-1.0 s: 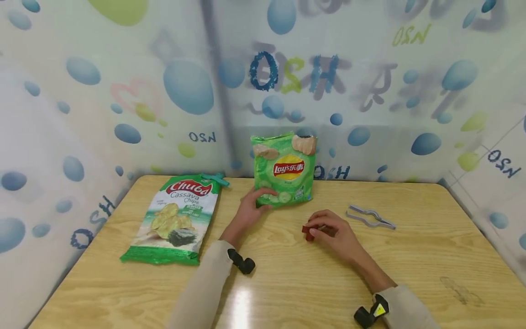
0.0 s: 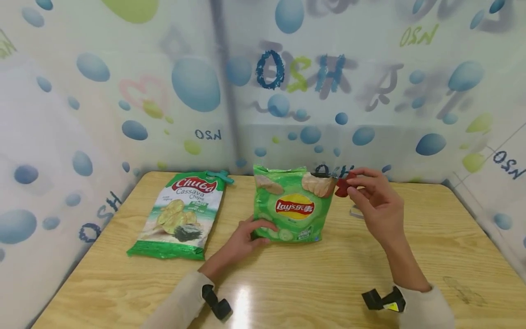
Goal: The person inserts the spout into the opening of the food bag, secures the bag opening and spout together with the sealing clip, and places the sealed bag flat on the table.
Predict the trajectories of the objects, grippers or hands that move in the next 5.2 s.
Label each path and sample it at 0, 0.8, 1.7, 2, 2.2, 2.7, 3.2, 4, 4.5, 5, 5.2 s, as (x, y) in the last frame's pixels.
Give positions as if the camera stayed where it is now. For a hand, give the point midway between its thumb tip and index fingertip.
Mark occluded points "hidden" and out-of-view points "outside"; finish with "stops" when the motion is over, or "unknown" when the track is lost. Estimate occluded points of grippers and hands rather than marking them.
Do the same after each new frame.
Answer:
green Lay's chip bag: (293, 207) (291, 220) (291, 218) (291, 219) (291, 218) (292, 217) (291, 219) (294, 223) (294, 225) stops
red spout with cap: (343, 186) (326, 185) (324, 187) (322, 189) (320, 189) (321, 185) (321, 189) (322, 192) (320, 191) (324, 195) (324, 196)
left hand: (270, 235) (266, 246) (266, 247) (266, 246) (266, 247) (266, 247) (266, 239) (292, 191) (302, 196) (302, 195) (307, 199)
right hand: (346, 188) (329, 185) (326, 194) (322, 196) (319, 195) (322, 192) (324, 195) (324, 198) (322, 197) (328, 201) (327, 203)

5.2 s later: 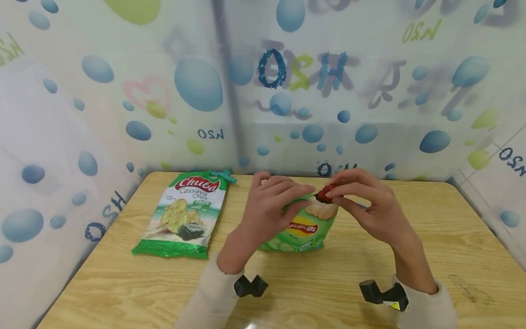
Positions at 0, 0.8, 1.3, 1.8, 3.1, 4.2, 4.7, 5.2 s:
red spout with cap: (326, 194) (328, 198) (329, 199) (331, 200) (335, 203) (332, 200) stops
gray-lavender sealing clip: (364, 208) (364, 208) (364, 208) (364, 208) (364, 208) (364, 208) (364, 208) (382, 214)
left hand: (309, 197) (319, 201) (315, 200) (315, 200) (316, 203) (312, 201) stops
right hand: (329, 201) (328, 204) (329, 203) (324, 204) (324, 207) (373, 205) (390, 222) (389, 229)

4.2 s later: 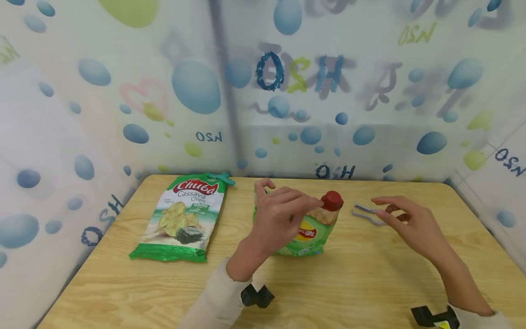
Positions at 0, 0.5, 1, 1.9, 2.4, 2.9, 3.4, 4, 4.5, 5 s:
gray-lavender sealing clip: (370, 215) (370, 215) (382, 215) (389, 224) (387, 226) (389, 224) (381, 204) (367, 200) (349, 199) (346, 199)
right hand: (372, 206) (389, 223) (388, 230) (390, 235) (395, 238) (397, 234) (391, 217) (379, 210) (362, 207) (356, 207)

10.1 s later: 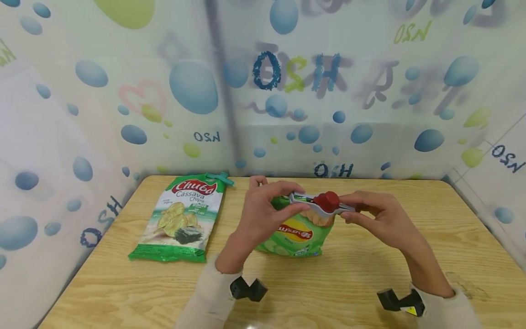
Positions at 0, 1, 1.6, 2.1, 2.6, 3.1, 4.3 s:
left hand: (302, 200) (302, 201) (300, 199) (298, 196) (298, 200) (297, 202) (263, 217)

